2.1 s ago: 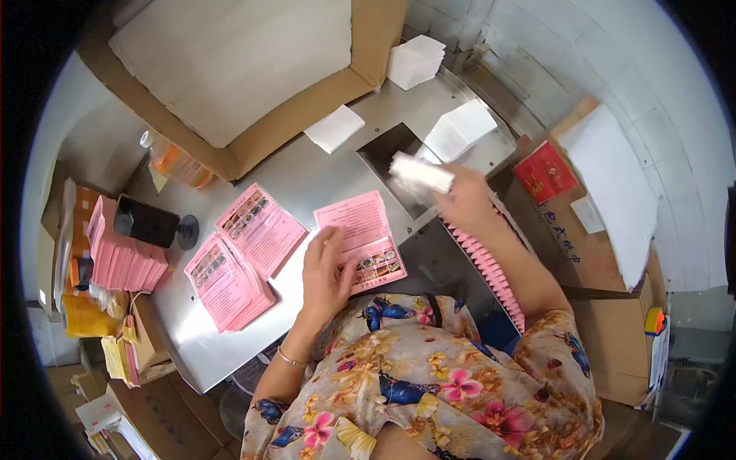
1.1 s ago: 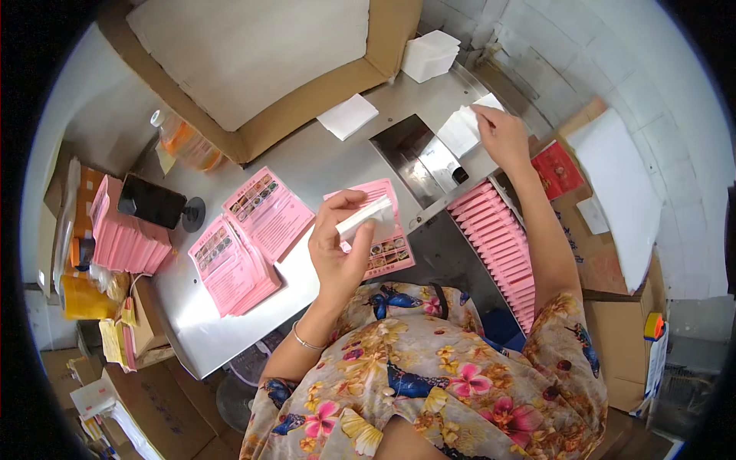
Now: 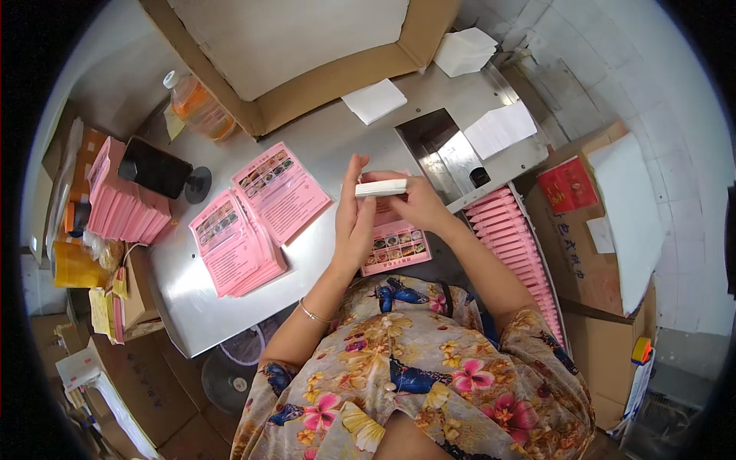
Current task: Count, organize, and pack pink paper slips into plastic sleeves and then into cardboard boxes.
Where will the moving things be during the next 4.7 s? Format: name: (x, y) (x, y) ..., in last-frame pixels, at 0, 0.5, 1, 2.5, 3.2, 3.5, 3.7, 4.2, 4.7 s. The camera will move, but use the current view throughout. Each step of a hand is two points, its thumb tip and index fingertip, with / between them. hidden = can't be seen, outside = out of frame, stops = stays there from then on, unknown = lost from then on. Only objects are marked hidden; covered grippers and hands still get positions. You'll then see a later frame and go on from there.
pink printed plastic sleeve: (391, 228) (387, 218) (387, 190) (464, 163) hidden hidden hidden hidden hidden
pink printed plastic sleeve: (281, 191) (281, 191) (281, 191) (346, 208) (376, 221) (382, 216) (391, 204) (377, 197) (394, 198)
small bundle of white tissues: (381, 187) (400, 233) hidden hidden hidden hidden hidden hidden hidden
small bundle of white tissues: hidden hidden hidden hidden (502, 126) (510, 127) (413, 225) (437, 196) (402, 210)
left hand: (369, 196)/(355, 156) (373, 216)/(377, 206) (410, 247)/(408, 241) (349, 225)/(346, 220) (375, 240)/(377, 228) (366, 235)/(360, 211) (386, 229)/(377, 196) (374, 234)/(356, 199) (390, 232)/(377, 186)
right hand: (380, 197)/(367, 176) (407, 237)/(394, 221) (395, 201)/(384, 193) (501, 133)/(504, 120) (498, 131)/(500, 114) (506, 133)/(501, 106) (420, 229)/(398, 223) (448, 200)/(432, 172) (408, 211)/(390, 200)

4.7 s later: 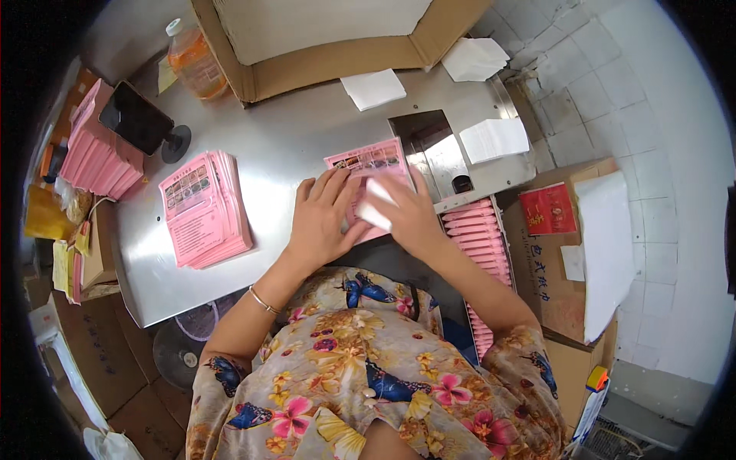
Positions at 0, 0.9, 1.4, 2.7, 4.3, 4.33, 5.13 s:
pink printed plastic sleeve: (370, 191) (360, 205) (373, 191) (447, 167) hidden hidden hidden
pink printed plastic sleeve: hidden hidden hidden (328, 200) (360, 204) (359, 203) (421, 164)
small bundle of white tissues: hidden (496, 142) (387, 214) hidden hidden hidden hidden
left hand: (361, 225)/(356, 176) (361, 217)/(358, 194) (371, 219)/(368, 181) (330, 212)/(333, 203) (343, 226)/(348, 199) (343, 226)/(347, 197) (237, 202)/(232, 170)
right hand: (383, 206)/(366, 192) (484, 151)/(487, 139) (394, 221)/(371, 210) (485, 153)/(487, 138) (504, 147)/(506, 128) (501, 147)/(502, 126) (429, 182)/(424, 168)

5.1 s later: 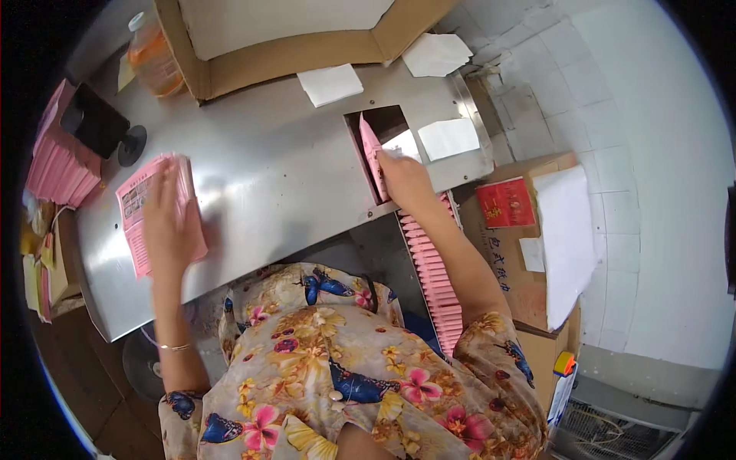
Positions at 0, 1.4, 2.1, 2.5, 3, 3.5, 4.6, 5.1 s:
pink printed plastic sleeve: hidden (284, 198) (322, 197) (334, 194) (320, 173) (330, 180) (341, 187) (331, 188)
pink printed plastic sleeve: hidden (256, 161) (221, 161) stops
small bundle of white tissues: hidden (448, 131) (452, 126) (349, 218) (348, 189) (348, 161) (410, 163) (410, 143)
left hand: (189, 206)/(182, 173) (271, 213)/(271, 182) (312, 214)/(314, 206) (321, 211)/(322, 176) (321, 203)/(322, 151) (326, 207)/(315, 149) (331, 208)/(317, 170) (313, 194)/(310, 172)
right hand: (381, 176)/(377, 162) (448, 141)/(452, 121) (455, 134)/(457, 114) (365, 210)/(349, 198) (328, 184)/(310, 162) (335, 188)/(321, 171) (412, 155)/(393, 142) (401, 150)/(406, 127)

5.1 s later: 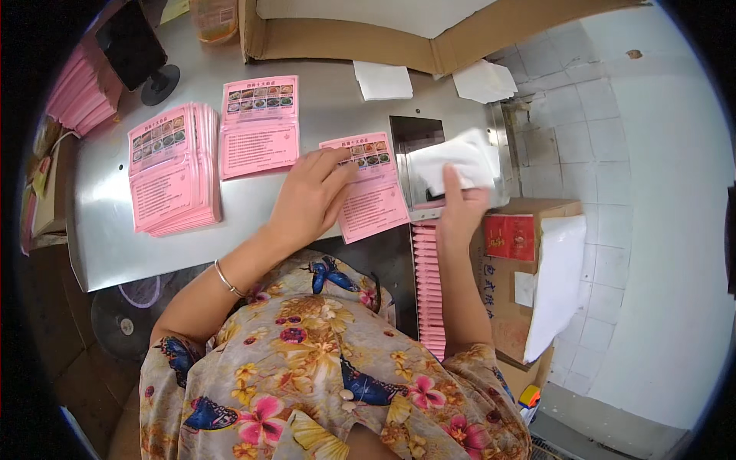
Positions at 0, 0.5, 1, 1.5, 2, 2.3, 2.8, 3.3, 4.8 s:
pink printed plastic sleeve: (366, 186) (374, 178) (365, 163) (351, 181) (367, 193) (376, 189) (401, 167) (431, 174) hidden
pink printed plastic sleeve: (260, 127) (260, 127) (260, 127) (260, 127) (260, 127) (260, 127) (261, 127) (334, 198) (369, 188)
pink printed plastic sleeve: hidden hidden hidden hidden hidden hidden hidden (362, 196) (278, 142)
small bundle of white tissues: (453, 164) (379, 189) hidden hidden hidden hidden hidden hidden hidden
small bundle of white tissues: hidden hidden hidden (470, 164) (378, 226) (382, 198) hidden hidden hidden
small bundle of white tissues: hidden hidden hidden hidden hidden hidden hidden (474, 167) (374, 204)
left hand: (350, 187)/(352, 165) (354, 181)/(361, 170) (371, 224)/(375, 199) (340, 188)/(345, 179) (351, 217)/(361, 181) (366, 217)/(376, 172) (263, 143)/(271, 115) (338, 217)/(343, 206) (356, 211)/(372, 173)
right hand: (444, 169)/(451, 148) (387, 200)/(367, 183) (423, 180)/(415, 165) (468, 168)/(475, 153) (398, 214)/(390, 197) (390, 204)/(372, 185) (414, 182)/(413, 166) (469, 172)/(475, 161) (367, 209)/(365, 188)

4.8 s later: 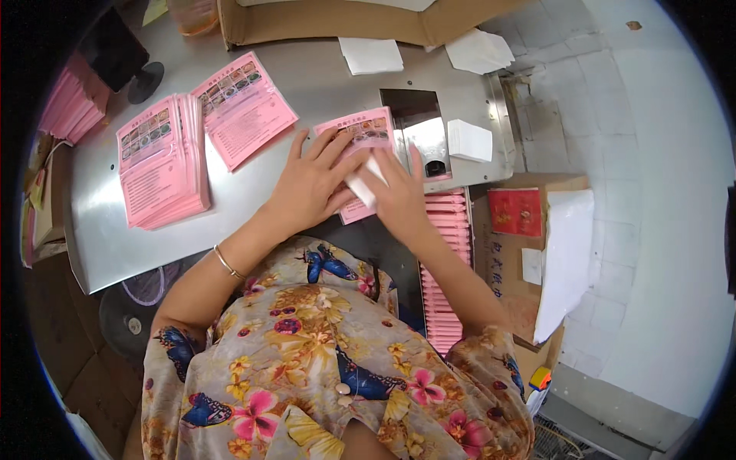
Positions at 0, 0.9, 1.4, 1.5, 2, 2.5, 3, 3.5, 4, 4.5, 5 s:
pink printed plastic sleeve: (359, 163) (351, 173) (363, 164) (368, 157) (399, 143) (426, 146) hidden hidden hidden hidden hidden
pink printed plastic sleeve: (244, 109) (244, 109) (244, 109) (244, 109) (242, 126) (319, 175) (319, 171) (332, 142) (331, 144) (323, 165) (318, 156)
small bundle of white tissues: hidden (453, 140) (373, 195) (382, 160) hidden hidden hidden hidden hidden hidden hidden
small bundle of white tissues: hidden hidden hidden hidden hidden (457, 145) (473, 157) hidden hidden hidden hidden
thin stack of white tissues: (469, 140) (469, 140) (469, 140) (469, 140) (469, 140) (469, 140) (469, 140) (469, 140) (469, 158) (542, 63) (505, 40)
left hand: (347, 189)/(360, 147) (353, 185)/(348, 173) (347, 192)/(360, 152) (354, 188)/(370, 144) (243, 135)/(247, 99) (325, 192)/(332, 182) (312, 192)/(317, 160) (345, 181)/(362, 130) (343, 185)/(336, 168) (295, 215)/(307, 183) (292, 219)/(307, 183)
right hand: (359, 186)/(355, 164) (457, 143)/(461, 129) (384, 196)/(367, 185) (372, 174)/(358, 158) (417, 163)/(414, 147) (457, 150)/(461, 137) (460, 158)/(466, 135) (333, 147)/(320, 129) (446, 183)/(458, 153) (531, 93)/(532, 63) (485, 72)/(481, 41)

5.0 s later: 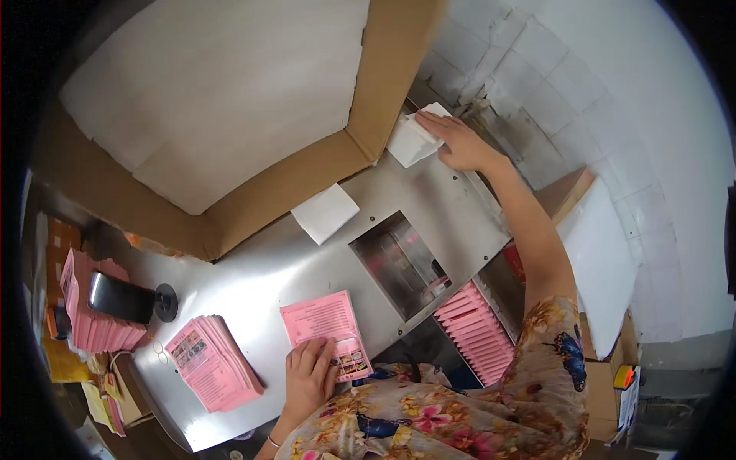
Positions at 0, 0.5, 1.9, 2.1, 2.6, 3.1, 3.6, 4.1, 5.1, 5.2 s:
thick stack of white tissues: (414, 139) (419, 138) (427, 178) (446, 219) (459, 229) stops
left hand: (335, 370)/(333, 343) (331, 366)/(331, 339) (334, 359)/(333, 334) (332, 354)/(330, 329) (335, 350)/(333, 328) stops
right hand: (440, 146)/(418, 117) (438, 131)/(421, 116) (446, 191)/(420, 157) (458, 238)/(441, 199) (461, 230)/(461, 212) (460, 227)/(461, 205) (459, 229)/(459, 206) (466, 222)/(459, 204) stops

